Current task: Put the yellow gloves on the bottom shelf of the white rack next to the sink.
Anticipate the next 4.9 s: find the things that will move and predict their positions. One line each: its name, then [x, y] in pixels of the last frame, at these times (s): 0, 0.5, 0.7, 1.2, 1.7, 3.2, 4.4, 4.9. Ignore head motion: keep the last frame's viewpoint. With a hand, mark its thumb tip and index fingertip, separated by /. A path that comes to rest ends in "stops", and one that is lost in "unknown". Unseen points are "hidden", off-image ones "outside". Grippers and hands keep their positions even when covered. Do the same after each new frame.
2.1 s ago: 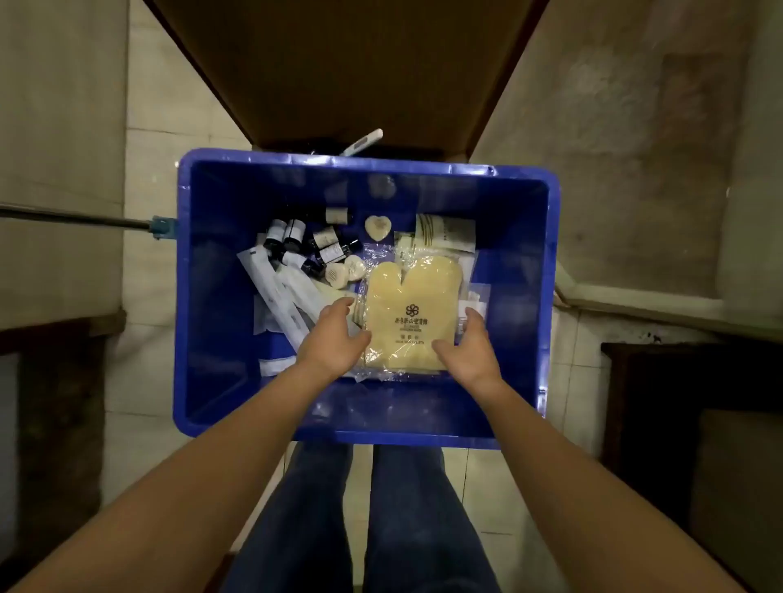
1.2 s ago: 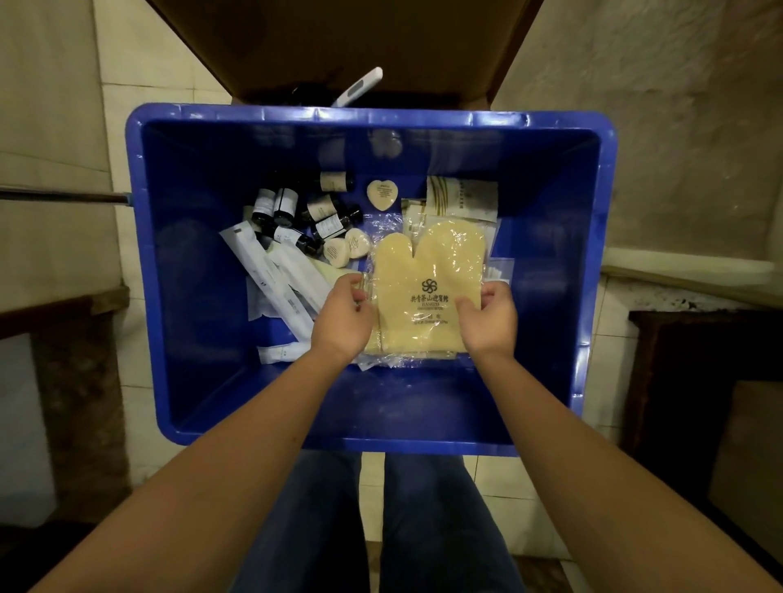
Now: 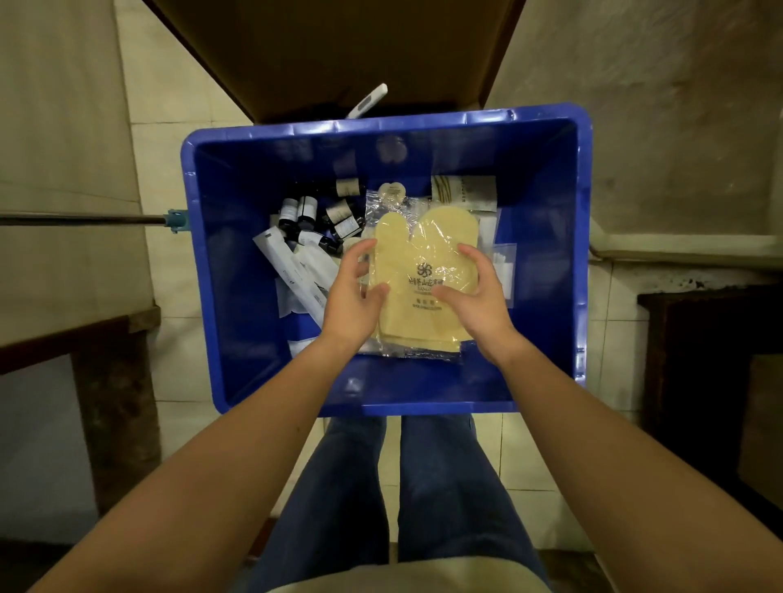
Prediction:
yellow gloves in clear plastic: [423, 276] [396, 295] [398, 307] [477, 433] outside outside outside outside
left hand: [382, 285]/[376, 243] [359, 314]/[339, 248] [344, 331]/[324, 246] [370, 447]/[387, 331] outside outside outside outside
right hand: [432, 287]/[455, 246] [407, 312]/[463, 233] [411, 332]/[485, 243] [519, 475]/[669, 392] outside outside outside outside

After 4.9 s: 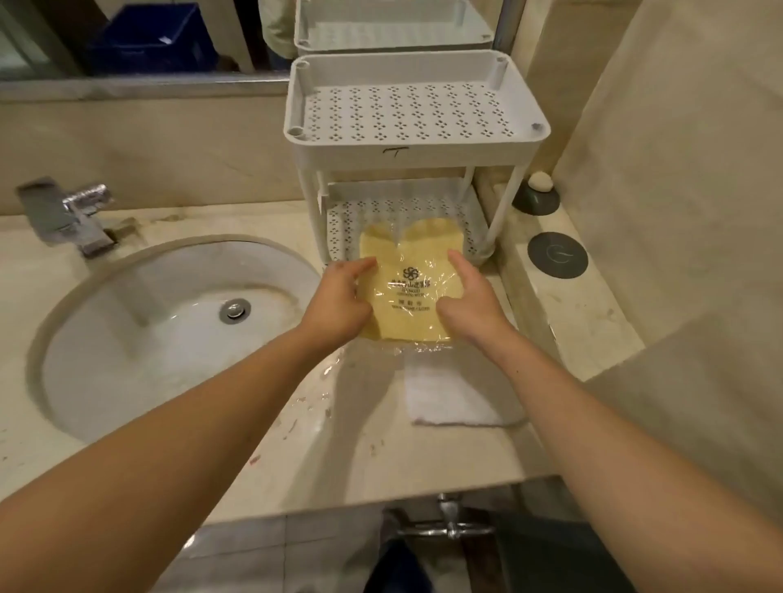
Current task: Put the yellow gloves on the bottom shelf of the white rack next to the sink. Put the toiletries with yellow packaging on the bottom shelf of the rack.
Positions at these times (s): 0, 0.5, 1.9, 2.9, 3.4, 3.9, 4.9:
yellow gloves in clear plastic: [410, 281] [392, 219] [372, 224] [371, 227] [371, 227] [371, 227] hidden
left hand: [358, 302]/[370, 256] [354, 236]/[355, 195] [359, 255]/[345, 242] [334, 317]/[325, 279] [235, 393]/[216, 348] [69, 581]/[20, 529] unknown
right hand: [446, 302]/[451, 248] [414, 239]/[420, 191] [392, 243]/[386, 210] [375, 300]/[371, 250] [291, 377]/[277, 322] [145, 522]/[107, 452] unknown

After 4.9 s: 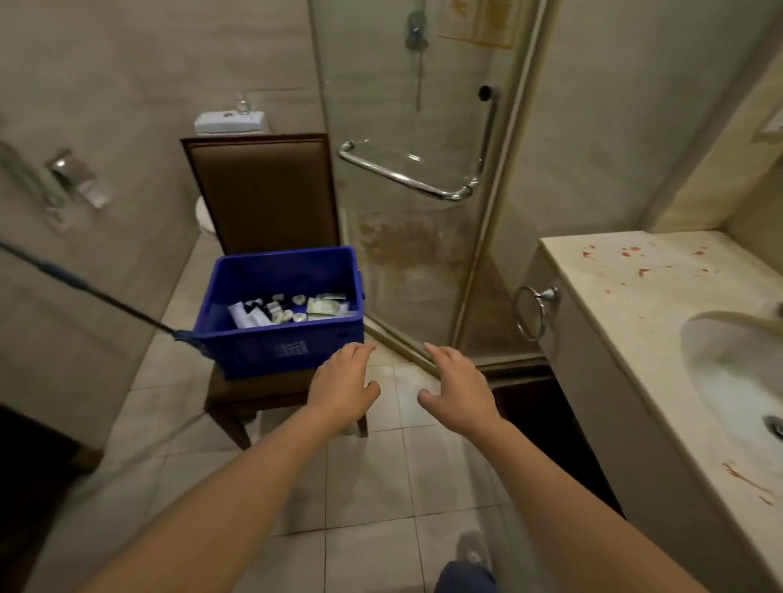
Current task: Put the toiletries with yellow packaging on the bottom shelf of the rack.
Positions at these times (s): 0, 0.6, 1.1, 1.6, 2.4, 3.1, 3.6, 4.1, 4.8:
left hand: [378, 376]/[375, 334] [312, 342]/[300, 309] [313, 306]/[298, 281] [311, 298]/[299, 275] [288, 281]/[288, 270] [315, 307]/[315, 292] [322, 307]/[325, 297] [317, 296]/[318, 299] [295, 298]/[295, 305]
right hand: [417, 387]/[427, 339] [349, 340]/[345, 298] [347, 297]/[338, 265] [343, 288]/[335, 260] [319, 279]/[322, 264] [331, 299]/[332, 287] [338, 297]/[336, 293] [336, 292]/[333, 294] [333, 299]/[330, 295]

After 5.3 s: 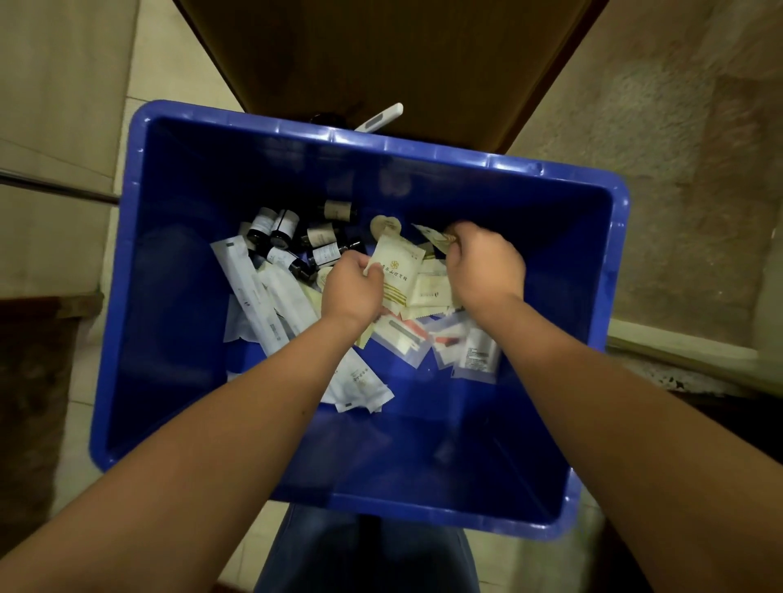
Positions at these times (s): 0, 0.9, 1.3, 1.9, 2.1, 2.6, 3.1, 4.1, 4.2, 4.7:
pair of pale yellow sachets: [406, 260] [419, 319] [478, 333] outside outside hidden hidden outside outside outside
left hand: [375, 259]/[374, 266] [411, 364]/[377, 319] [466, 411]/[399, 295] unknown
right hand: [462, 240]/[452, 232] [462, 354]/[485, 242] [527, 442]/[585, 300] unknown

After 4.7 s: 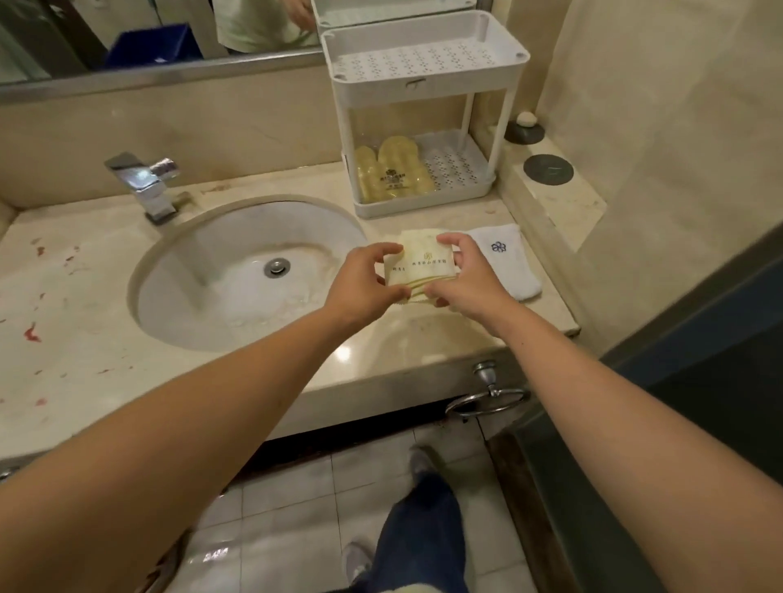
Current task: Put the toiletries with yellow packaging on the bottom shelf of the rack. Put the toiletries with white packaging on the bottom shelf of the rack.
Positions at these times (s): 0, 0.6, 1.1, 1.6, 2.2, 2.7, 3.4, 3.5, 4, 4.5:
pair of pale yellow sachets: [421, 263] [440, 160] [441, 152] [440, 153] [444, 151] [444, 151] [444, 151] [444, 151] hidden hidden
left hand: [409, 291]/[399, 247] [434, 177]/[424, 156] [428, 167]/[424, 149] [423, 162]/[423, 142] [420, 176]/[416, 149] [388, 219]/[374, 187] [242, 315]/[200, 288] [216, 342]/[169, 316] outside outside
right hand: [424, 292]/[434, 241] [443, 176]/[449, 145] [448, 156]/[451, 134] [446, 158]/[449, 143] [442, 168]/[442, 139] [418, 210]/[412, 173] [284, 290]/[252, 255] [259, 314]/[224, 277] [123, 541]/[40, 511] outside

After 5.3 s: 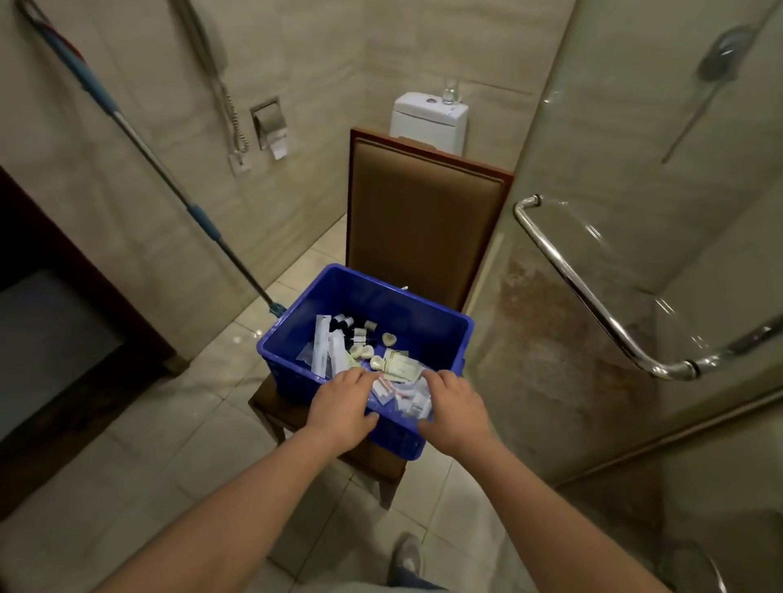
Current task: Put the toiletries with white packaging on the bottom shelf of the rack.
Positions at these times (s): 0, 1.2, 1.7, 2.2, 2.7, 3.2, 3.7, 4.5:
pale yellow sachet: [401, 364] [401, 364] [401, 364] [388, 363] [375, 357] [375, 352] [372, 342] [412, 313]
pale yellow sachet: [405, 370] [405, 370] [405, 370] [405, 370] [394, 366] [394, 370] [393, 343] [427, 313]
left hand: [379, 409]/[381, 366] [368, 356]/[372, 340] [377, 367]/[389, 351] [382, 354]/[390, 345] [367, 347]/[365, 345] [365, 350]/[363, 345] [361, 339]/[367, 337] [401, 310]/[411, 315]
right hand: [417, 416]/[423, 366] [401, 366]/[411, 347] [399, 375]/[403, 355] [399, 354]/[393, 350] [392, 366]/[406, 355] [395, 368]/[404, 365] [396, 342]/[397, 342] [428, 322]/[439, 313]

